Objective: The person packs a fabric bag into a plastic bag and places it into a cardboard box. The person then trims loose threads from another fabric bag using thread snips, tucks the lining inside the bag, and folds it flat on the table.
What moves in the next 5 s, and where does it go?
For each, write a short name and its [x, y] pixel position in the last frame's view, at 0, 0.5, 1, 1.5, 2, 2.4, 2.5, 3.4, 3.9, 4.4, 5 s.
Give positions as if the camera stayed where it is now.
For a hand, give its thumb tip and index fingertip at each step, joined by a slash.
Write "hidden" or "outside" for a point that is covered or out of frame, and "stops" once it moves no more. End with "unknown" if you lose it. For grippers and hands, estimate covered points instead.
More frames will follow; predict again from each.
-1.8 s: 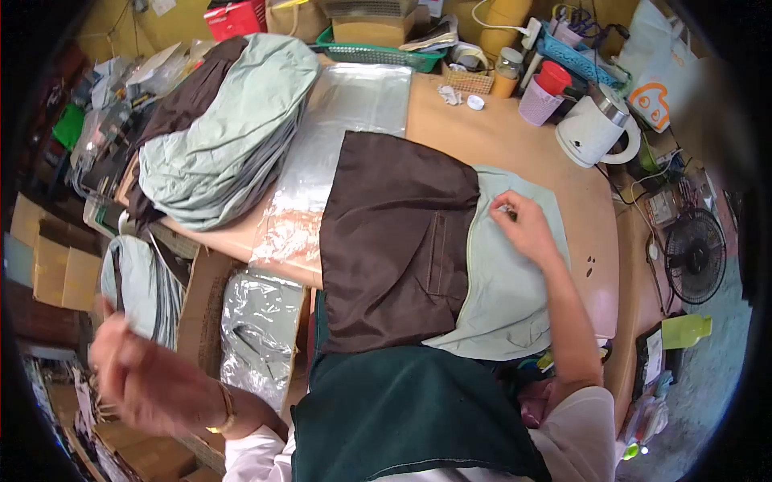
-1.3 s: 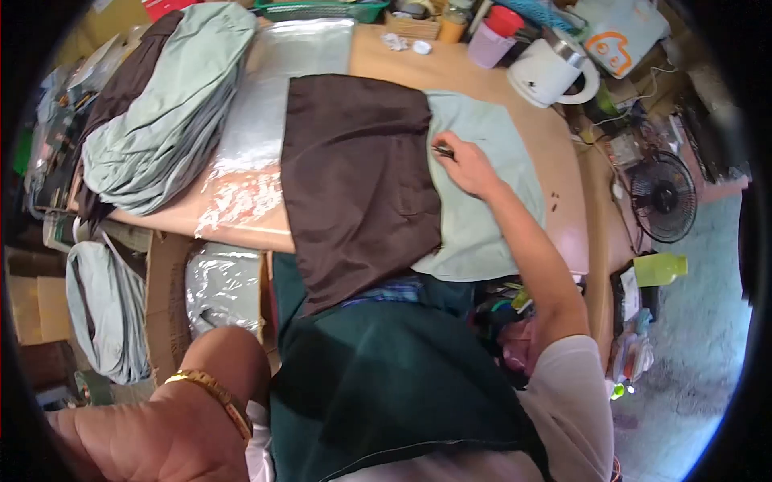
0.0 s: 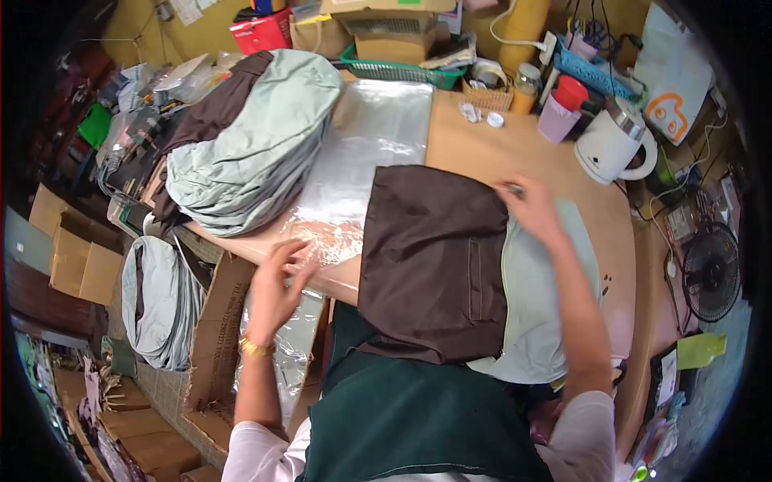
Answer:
pale green fabric bag with brown lining: [476, 271] [468, 278] [468, 288] [471, 291] [472, 301] [472, 281] [470, 279] [491, 253] [492, 263] [490, 265] [487, 267]
black thread snips: [515, 189] [431, 216] [458, 243] [431, 227] [415, 228] [491, 183] [491, 177] [511, 200] [512, 205] [411, 252] [402, 242]
left hand: [313, 270]/[306, 245] [370, 182]/[378, 179] [391, 214]/[395, 207] [370, 208]/[386, 222] [387, 216]/[397, 233] [302, 193]/[308, 170] [377, 210]/[339, 176] [428, 220]/[407, 205] [385, 252]/[379, 269] [385, 245]/[386, 264] [385, 247]/[387, 265]
right hand: [498, 189]/[499, 185] [408, 220]/[419, 217] [436, 246]/[447, 237] [437, 242]/[445, 214] [430, 235]/[433, 242] [465, 178]/[473, 194] [462, 172]/[467, 189] [509, 204]/[507, 182] [502, 206]/[502, 186] [414, 259]/[417, 245] [409, 248]/[415, 233]

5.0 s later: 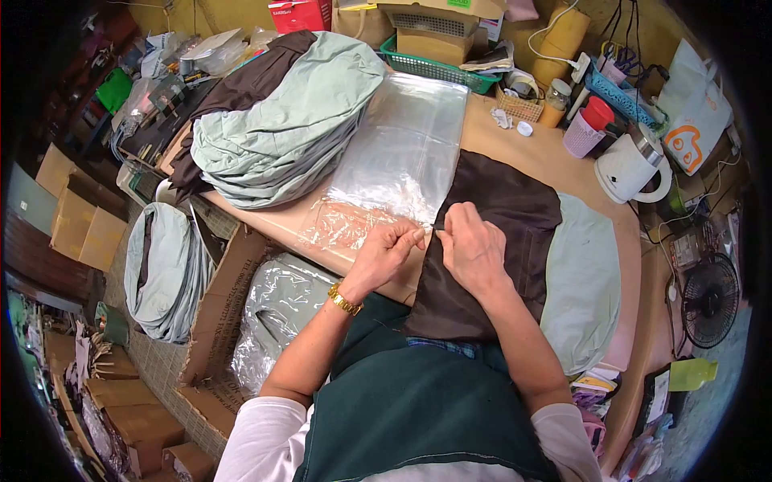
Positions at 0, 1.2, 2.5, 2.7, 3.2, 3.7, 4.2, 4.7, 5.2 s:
pale green fabric bag with brown lining: [516, 263] [538, 241] [534, 239] [536, 241] [544, 243] stops
black thread snips: [439, 231] [479, 260] [468, 264] [452, 254] [488, 219] [485, 247] [480, 263] [460, 266] [454, 271]
left hand: [423, 233]/[421, 252] [416, 244]/[421, 260] [407, 234]/[415, 247] [409, 236]/[419, 251] [447, 286]/[432, 287] [408, 270]/[405, 266] [436, 254]/[446, 255] [424, 254]/[436, 257] [427, 261]/[433, 272]
right hand: [444, 237]/[453, 224] [476, 268]/[481, 251] [465, 268]/[477, 258] [456, 264]/[467, 256] [483, 222]/[498, 209] [464, 247]/[473, 251] [462, 262]/[473, 255] [460, 278]/[469, 259] [456, 279]/[461, 268]

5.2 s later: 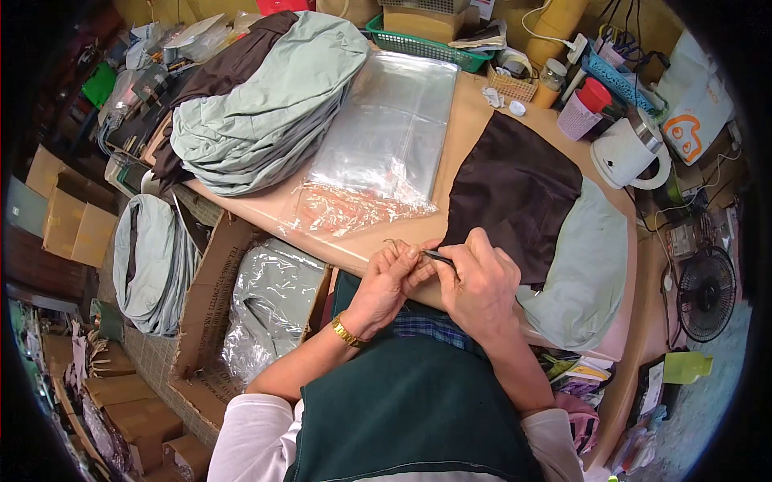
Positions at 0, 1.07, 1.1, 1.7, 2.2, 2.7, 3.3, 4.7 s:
pale green fabric bag with brown lining: [540, 223] [529, 223] [529, 222] [528, 226] [527, 228] [525, 228] [528, 228] [519, 235]
black thread snips: [439, 258] [484, 251] [484, 250] [456, 260] [420, 259] [472, 234] [481, 238] hidden
left hand: [410, 247]/[417, 259] [421, 263]/[411, 272] [419, 264]/[408, 274] [411, 257]/[402, 273] [404, 256]/[393, 264] [353, 232]/[343, 217] [420, 281]/[419, 273] [388, 316]/[377, 319]
right hand: [442, 267]/[447, 255] [479, 251]/[487, 235] [479, 251]/[486, 235] [451, 267]/[459, 255] [423, 267]/[432, 257] [450, 242]/[470, 219] [471, 228]/[480, 237] [490, 240]/[515, 208]

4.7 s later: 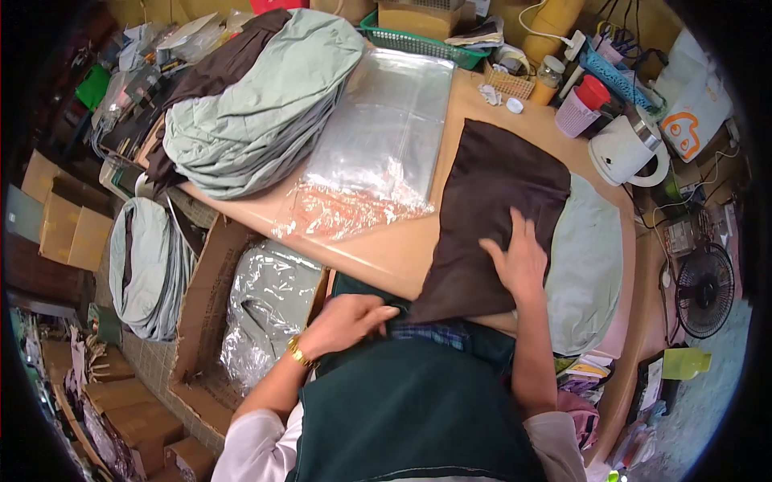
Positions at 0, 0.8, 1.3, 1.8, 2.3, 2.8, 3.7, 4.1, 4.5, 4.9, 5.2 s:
pale green fabric bag with brown lining: [519, 235] [527, 244] [536, 248] [540, 265] [553, 245] [474, 238] [451, 193] [451, 198] [457, 195] [470, 205] [455, 204]
black thread snips: hidden hidden [507, 161] [546, 206] [637, 148] [602, 150] [555, 155] stops
left hand: [388, 319]/[376, 322] [283, 272]/[263, 257] [415, 217]/[376, 153] [282, 120]/[321, 128] [401, 303]/[395, 300] [284, 299]/[340, 280] [405, 312]/[444, 276] [394, 305]/[421, 287] [490, 325]/[494, 297] [473, 267]/[511, 228] [441, 257]/[458, 243]
right hand: [489, 240]/[515, 208] [498, 260]/[511, 235] [491, 159]/[501, 155] [528, 203]/[533, 206] [611, 134]/[609, 132] [522, 120]/[536, 123] [567, 197]/[564, 196] [543, 242]/[547, 229] [484, 299]/[487, 284] [499, 256]/[501, 242] [534, 254]/[542, 228]

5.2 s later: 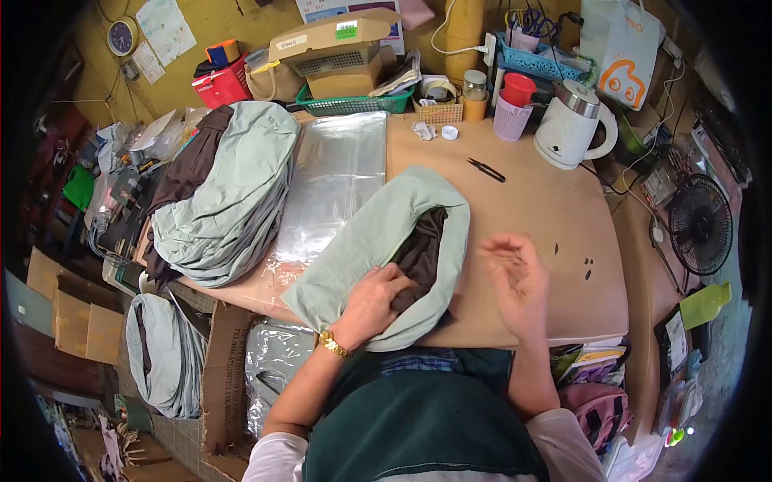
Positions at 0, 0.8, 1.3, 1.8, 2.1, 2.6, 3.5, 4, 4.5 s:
pale green fabric bag with brown lining: [386, 253] [390, 263] [412, 261] [434, 190] [400, 175] [398, 247] [402, 148] [438, 211] [426, 226]
left hand: [398, 299]/[410, 283] [387, 285]/[379, 268] [402, 262]/[406, 254] [462, 319]/[471, 307] [453, 304]/[465, 276] [353, 285]/[343, 268] [348, 245]/[355, 180] [392, 321]/[402, 253] [413, 283]/[417, 258]
right hand: [476, 273]/[481, 246] [435, 335]/[441, 313] [413, 330]/[416, 301] [416, 209]/[433, 159] [423, 186]/[448, 139] [449, 284]/[457, 275] [500, 261]/[509, 238] [510, 285]/[514, 248] [437, 309]/[446, 270]

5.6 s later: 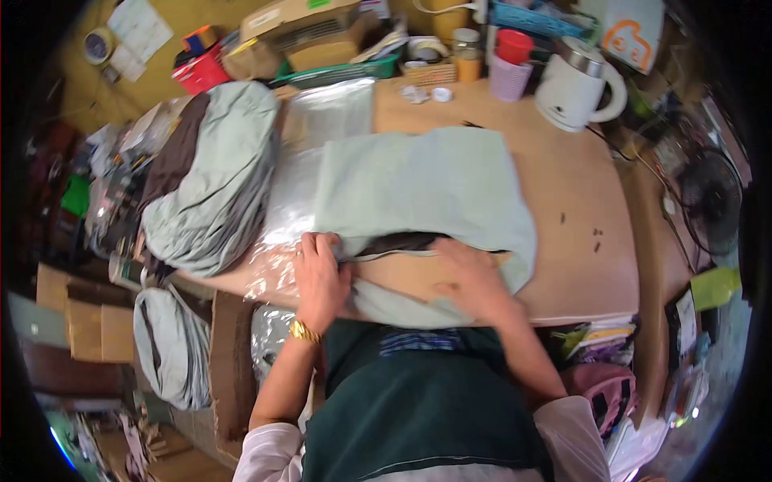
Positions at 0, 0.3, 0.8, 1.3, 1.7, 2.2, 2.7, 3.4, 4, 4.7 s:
pale green fabric bag with brown lining: [422, 205] [424, 209] [441, 209] [434, 215] [438, 206] [420, 212] [415, 220] [426, 207] [430, 227] [430, 227]
left hand: [344, 262]/[334, 238] [371, 284]/[365, 275] [386, 296]/[377, 295] [334, 290]/[332, 291] [378, 269]/[351, 254] [361, 293]/[368, 267] [353, 287]/[371, 284] [458, 302]/[463, 276] [409, 275]/[408, 235] [381, 272]/[376, 254]
right hand: [442, 283]/[441, 247] [431, 274]/[434, 268] [405, 296]/[398, 290] [535, 237]/[537, 244] [393, 267]/[393, 251] [395, 250]/[395, 254] [385, 259]/[396, 263] [514, 240]/[528, 235] [550, 218]/[549, 226] [493, 263]/[496, 245]

